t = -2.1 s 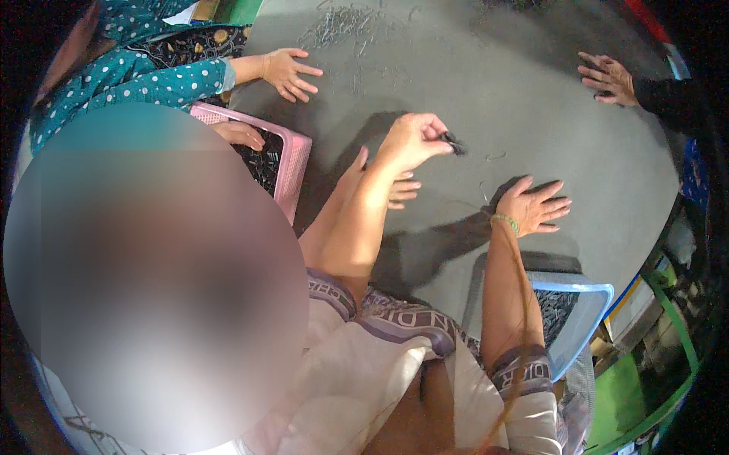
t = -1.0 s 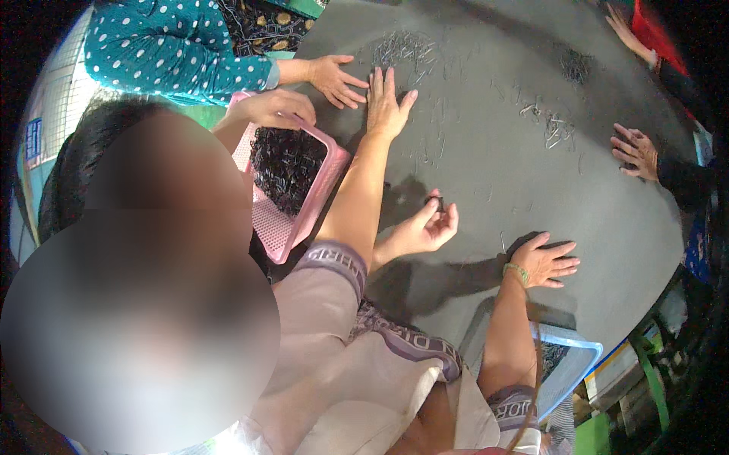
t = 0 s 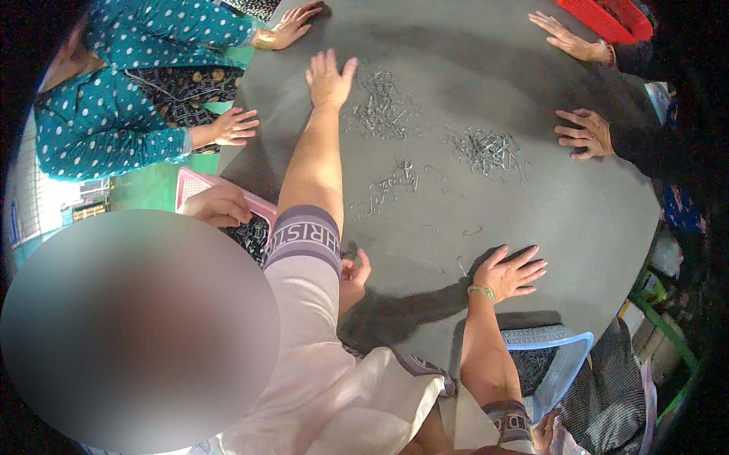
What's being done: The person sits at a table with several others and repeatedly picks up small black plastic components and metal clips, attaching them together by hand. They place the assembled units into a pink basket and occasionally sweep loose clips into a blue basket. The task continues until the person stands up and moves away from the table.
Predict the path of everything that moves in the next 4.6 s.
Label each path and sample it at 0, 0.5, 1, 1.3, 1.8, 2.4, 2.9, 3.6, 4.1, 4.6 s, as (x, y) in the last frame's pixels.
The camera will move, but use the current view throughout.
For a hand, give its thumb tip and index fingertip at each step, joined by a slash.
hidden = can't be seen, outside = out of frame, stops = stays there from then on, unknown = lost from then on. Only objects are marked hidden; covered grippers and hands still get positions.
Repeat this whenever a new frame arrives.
pile of metal wire clips: (382, 107) (499, 191) (487, 247) (476, 232) (476, 232) (476, 232) (493, 230) (470, 300) (483, 390) hidden
left hand: (359, 64)/(337, 51) (494, 211)/(510, 185) (501, 224)/(509, 210) (427, 129)/(413, 113) (392, 180)/(370, 168) (364, 233)/(351, 218) (484, 264)/(508, 217) (448, 324)/(481, 296) (463, 397)/(488, 392) (440, 331)/(449, 319)
right hand: (508, 247)/(540, 248) (508, 248)/(539, 249) (512, 253)/(540, 252) (514, 251)/(540, 248) (516, 248)/(542, 246) (515, 246)/(542, 246) (504, 234)/(515, 213) (459, 375)/(472, 369) (437, 410)/(442, 410) (462, 383)/(485, 388)

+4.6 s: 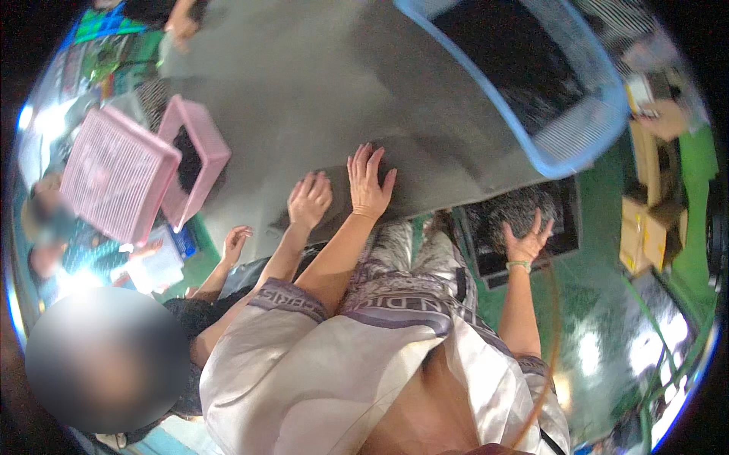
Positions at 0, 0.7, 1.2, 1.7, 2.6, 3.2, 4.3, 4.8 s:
black tray heaped with metal clips: (519, 230) (519, 230) (519, 230) (519, 230) (519, 230) (519, 230) (496, 270) (442, 345)
left hand: (394, 172)/(383, 152) (285, 208)/(268, 213) (406, 184)/(390, 159) (504, 94)/(492, 59) (466, 226)/(491, 215) (459, 219)/(480, 210) (462, 224)/(473, 211) (464, 224)/(473, 217)
right hand: (507, 226)/(536, 212) (524, 242)/(537, 234) (519, 231)/(529, 224) (520, 244)/(529, 239) (287, 402)/(271, 379) outside/(300, 419) (485, 316)/(491, 309) (413, 365)/(414, 364)

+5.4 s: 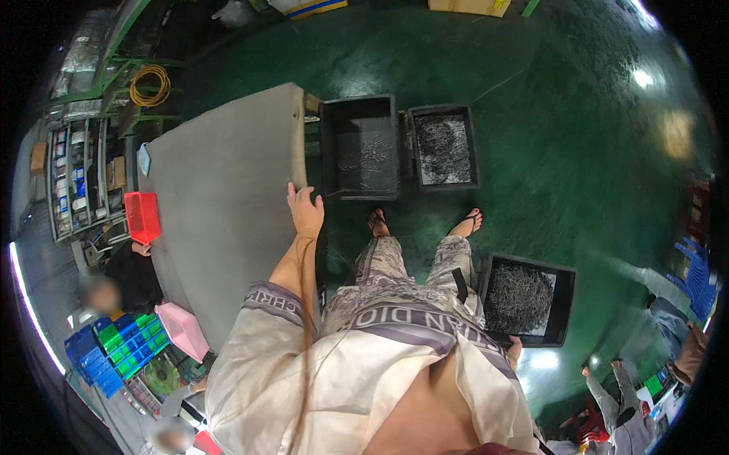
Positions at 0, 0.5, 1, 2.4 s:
black tray heaped with metal clips: (526, 299) (561, 287) (617, 232) (593, 110)
left hand: (321, 197)/(316, 190) (397, 226)/(391, 227) (465, 167)/(460, 171) (451, 102)/(451, 106)
right hand: (510, 336)/(511, 334) (549, 323)/(547, 318) (614, 270)/(608, 264) (625, 127)/(620, 130)

